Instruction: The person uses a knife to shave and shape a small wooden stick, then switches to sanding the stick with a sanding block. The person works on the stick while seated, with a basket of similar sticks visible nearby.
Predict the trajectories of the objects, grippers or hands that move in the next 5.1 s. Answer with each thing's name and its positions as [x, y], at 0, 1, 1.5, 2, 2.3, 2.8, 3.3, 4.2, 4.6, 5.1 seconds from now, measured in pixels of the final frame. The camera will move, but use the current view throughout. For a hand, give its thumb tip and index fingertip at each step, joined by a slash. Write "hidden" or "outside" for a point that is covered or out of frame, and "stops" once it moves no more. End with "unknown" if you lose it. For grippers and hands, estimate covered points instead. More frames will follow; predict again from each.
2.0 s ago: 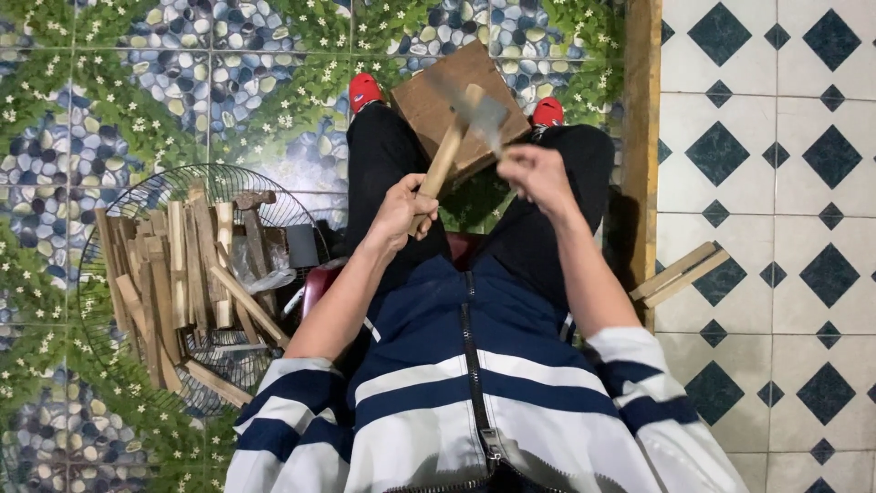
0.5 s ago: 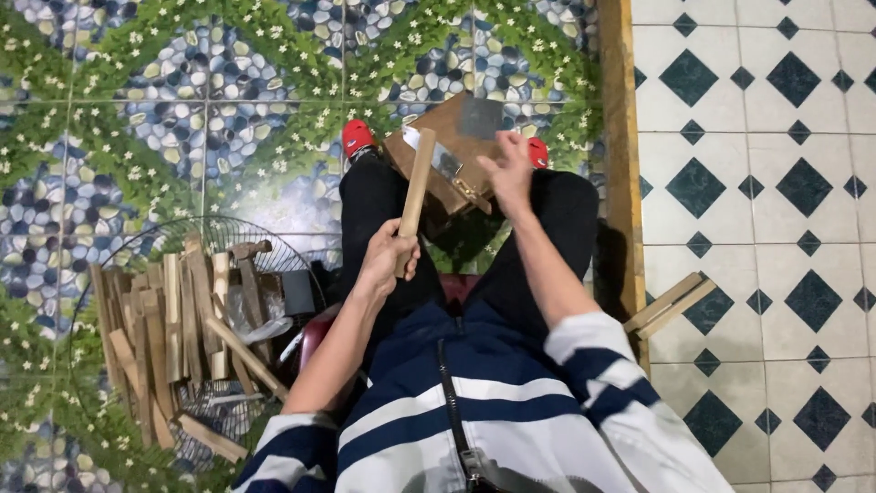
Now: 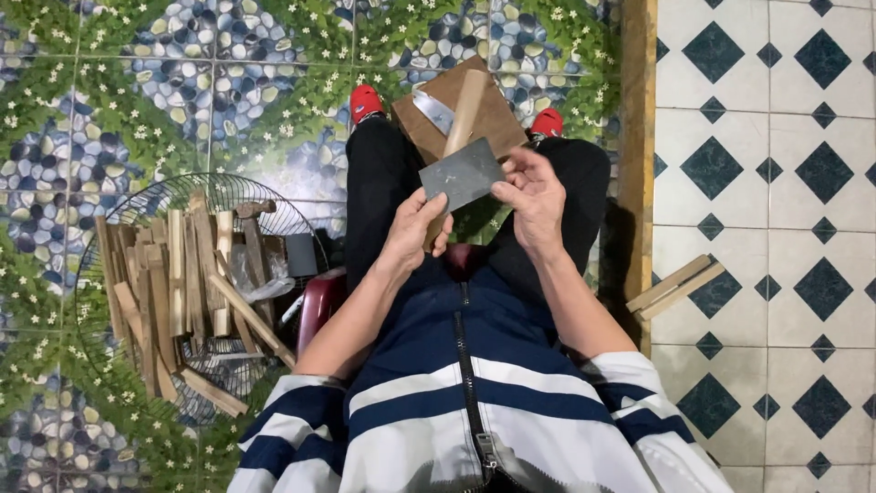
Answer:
light wooden stick: [457, 137] [476, 189] [473, 183] [473, 167] [479, 194] [471, 190] [474, 163] [466, 183] [468, 185] [460, 166]
gray sanding block: [461, 175] [531, 145] [484, 174] [463, 200] [530, 147] [507, 160] [472, 192] [505, 164] [514, 156] [467, 197]
left hand: [444, 195]/[446, 199] [458, 241]/[467, 213] [454, 237]/[460, 213] [442, 240]/[447, 217] [454, 247]/[459, 218] [450, 239]/[454, 210] [431, 217]/[444, 194] [440, 212]/[450, 197] [439, 211]/[451, 204] [426, 201]/[440, 196]
right hand: [490, 185]/[516, 148] [516, 171]/[514, 142] [473, 204]/[459, 177] [440, 234]/[427, 208] [502, 173]/[502, 145] [473, 182]/[471, 154] [452, 236]/[436, 194] [468, 187]/[471, 158] [487, 176]/[479, 151] [446, 237]/[429, 201]

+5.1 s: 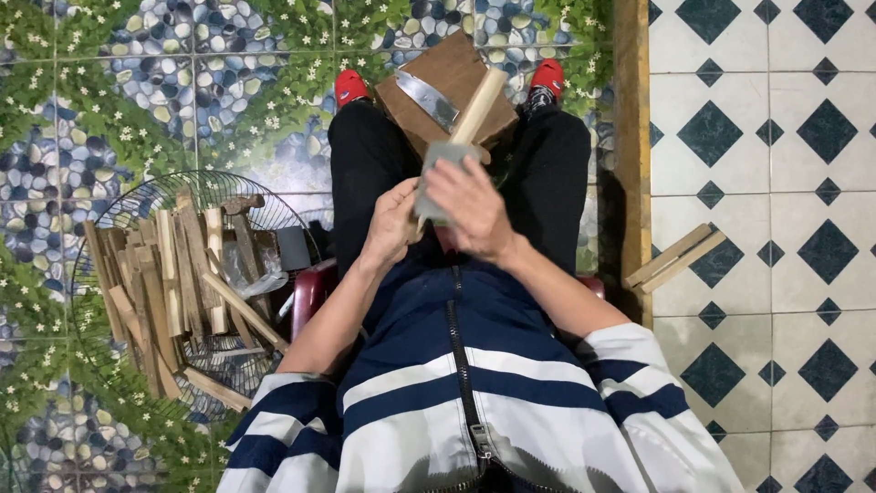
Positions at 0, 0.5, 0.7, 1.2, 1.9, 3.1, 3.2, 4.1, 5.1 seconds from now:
light wooden stick: [453, 151] [454, 157] [458, 157] [454, 150] [448, 153] [448, 161] [437, 151] [444, 148] [472, 118]
gray sanding block: [448, 182] [456, 168] [456, 170] [439, 186] [444, 183] [456, 171] [429, 204] [457, 161] [485, 147]
left hand: [421, 189]/[435, 182] [423, 191]/[434, 186] [422, 189]/[436, 189] [420, 189]/[432, 185] [415, 186]/[430, 176] [425, 189]/[437, 174] [413, 183]/[424, 173] [430, 177]/[438, 162] [455, 157]/[461, 140]
right hand: [442, 224]/[423, 188] [442, 204]/[435, 170] [446, 207]/[433, 174] [436, 232]/[418, 190] [433, 222]/[420, 188] [450, 207]/[435, 172] [430, 247]/[408, 212] [457, 201]/[437, 166] [488, 194]/[463, 158]

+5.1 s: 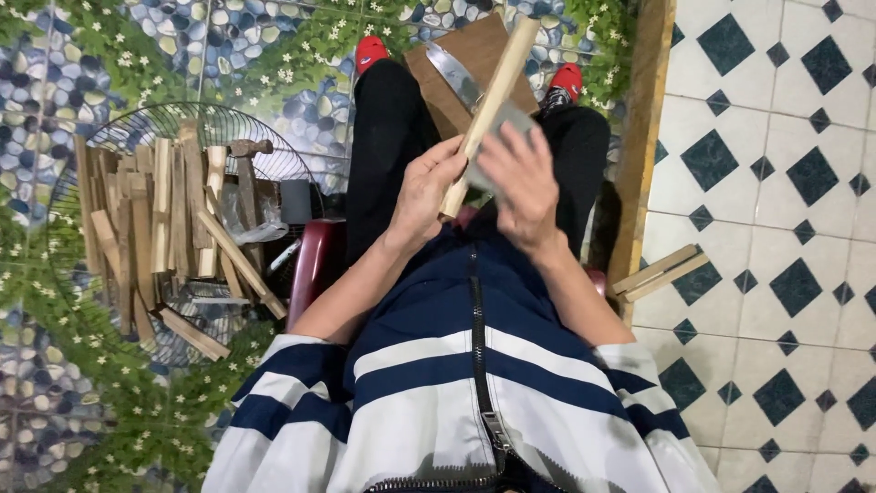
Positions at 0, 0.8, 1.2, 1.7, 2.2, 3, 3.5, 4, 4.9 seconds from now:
light wooden stick: [487, 118] [505, 118] [512, 116] [517, 127] [512, 120] [503, 112] [510, 122] [503, 117] [504, 134]
gray sanding block: [500, 148] [491, 189] [516, 140] [570, 79] [527, 124] [514, 142] [542, 105] [490, 180] [530, 105]
left hand: [464, 153]/[472, 137] [485, 149]/[498, 129] [488, 148]/[502, 132] [490, 159]/[504, 140] [492, 156]/[502, 132] [481, 150]/[489, 128] [488, 160]/[503, 139] [477, 150]/[485, 137] [476, 160]/[483, 163]
right hand: [496, 195]/[475, 155] [502, 259]/[469, 199] [513, 187]/[490, 151] [548, 105]/[549, 74] [525, 170]/[507, 128] [512, 216]/[490, 150] [539, 122]/[521, 108] [491, 239]/[462, 194] [523, 145]/[507, 112]

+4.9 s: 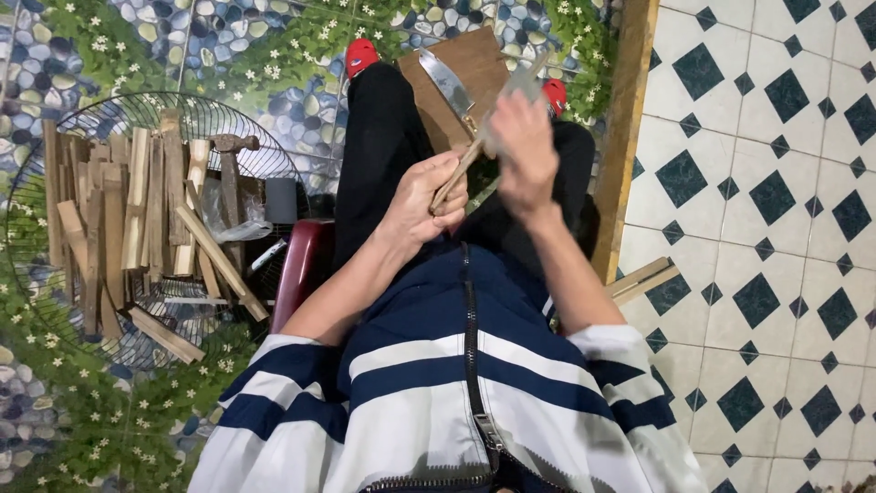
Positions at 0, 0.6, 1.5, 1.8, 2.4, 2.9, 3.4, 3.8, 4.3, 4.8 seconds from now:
light wooden stick: [486, 137] [492, 138] [496, 134] [503, 154] [484, 132] [472, 138] stops
gray sanding block: [513, 110] [539, 90] [485, 177] [515, 142] [455, 211] [445, 220] [452, 211] [452, 214] [466, 185] [478, 168]
left hand: [458, 162]/[465, 165] [460, 164]/[487, 157] [463, 199]/[482, 170] [464, 222]/[487, 173] [454, 159]/[468, 172] [447, 163]/[459, 176] [445, 158]/[456, 168] [445, 159]/[457, 166] [451, 158]/[462, 167] [454, 159]/[463, 176]
right hand: [505, 149]/[491, 115] [536, 111]/[516, 93] [482, 235]/[458, 174] [503, 186]/[485, 132] [455, 268]/[427, 218] [463, 279]/[421, 233] [466, 271]/[428, 219] [464, 276]/[427, 222] [469, 236]/[444, 188] [475, 218]/[457, 168]

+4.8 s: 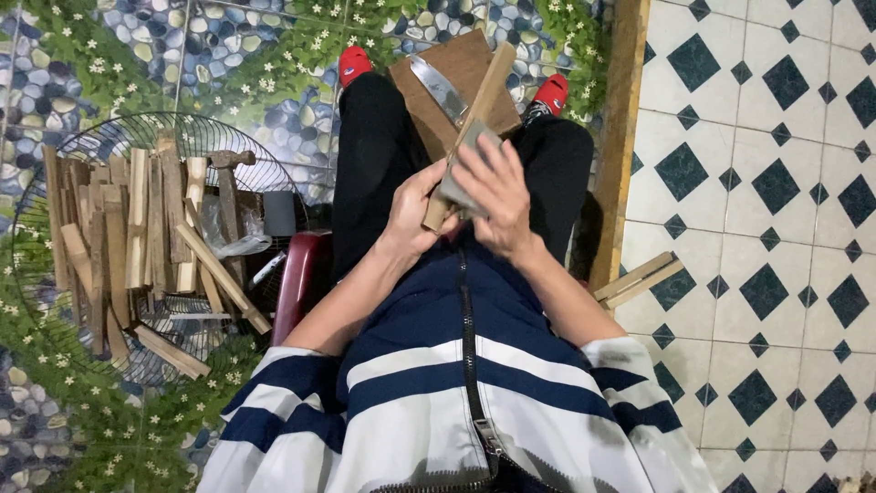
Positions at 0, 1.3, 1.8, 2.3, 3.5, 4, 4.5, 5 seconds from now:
light wooden stick: [469, 137] [476, 156] [469, 146] [462, 144] [460, 159] [467, 161] [454, 147] [452, 149]
gray sanding block: [471, 168] [525, 87] [464, 194] [450, 215] [488, 132] [524, 91] [440, 223] [451, 188]
left hand: [448, 161]/[457, 177] [455, 177]/[470, 157] [445, 170]/[458, 159] [437, 168]/[451, 157] [443, 174]/[456, 158] [445, 179]/[464, 168] [435, 174]/[445, 157] [434, 176]/[446, 161]
right hand: [471, 219]/[450, 169] [504, 119]/[506, 81] [470, 260]/[441, 198] [465, 273]/[429, 222] [476, 153]/[465, 129] [522, 112]/[504, 86] [456, 282]/[413, 235] [448, 222]/[428, 188]

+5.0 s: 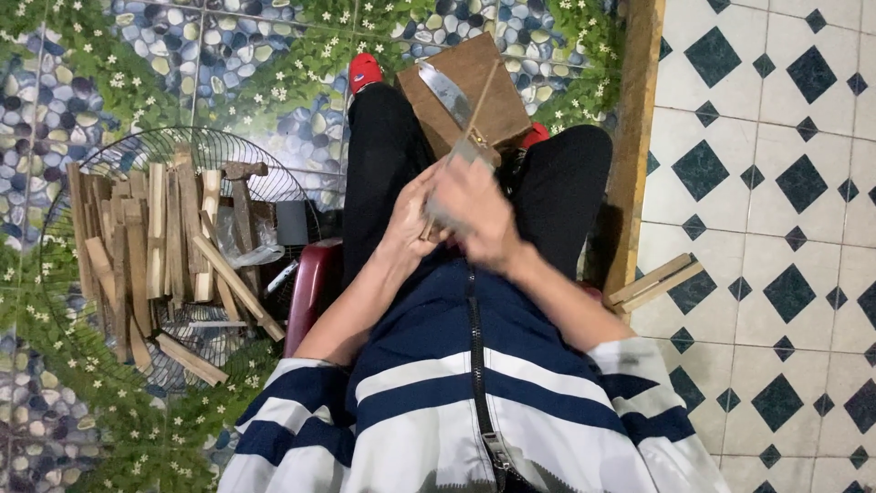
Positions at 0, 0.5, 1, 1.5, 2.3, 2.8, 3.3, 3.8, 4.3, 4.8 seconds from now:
light wooden stick: [460, 148] [471, 161] [467, 148] [458, 151] [458, 140] [466, 141] [476, 151] [473, 150] [475, 169] [465, 153]
gray sanding block: [458, 188] [516, 95] [454, 197] [455, 198] [443, 226] [522, 110] [472, 159] [438, 217] [527, 103] [473, 152]
left hand: [442, 175]/[454, 160] [452, 177]/[473, 162] [444, 170]/[459, 159] [441, 168]/[449, 157] [442, 159]/[453, 149] [449, 170]/[458, 184] [458, 180]/[463, 172] [438, 173]/[457, 171] [458, 179]/[479, 172] [446, 173]/[456, 173]
right hand: [456, 222]/[435, 188] [492, 120]/[492, 85] [472, 255]/[429, 207] [457, 240]/[431, 203] [458, 285]/[419, 240] [520, 133]/[511, 100] [477, 221]/[442, 159] [436, 267]/[407, 230] [516, 129]/[492, 116] [462, 187]/[447, 150]

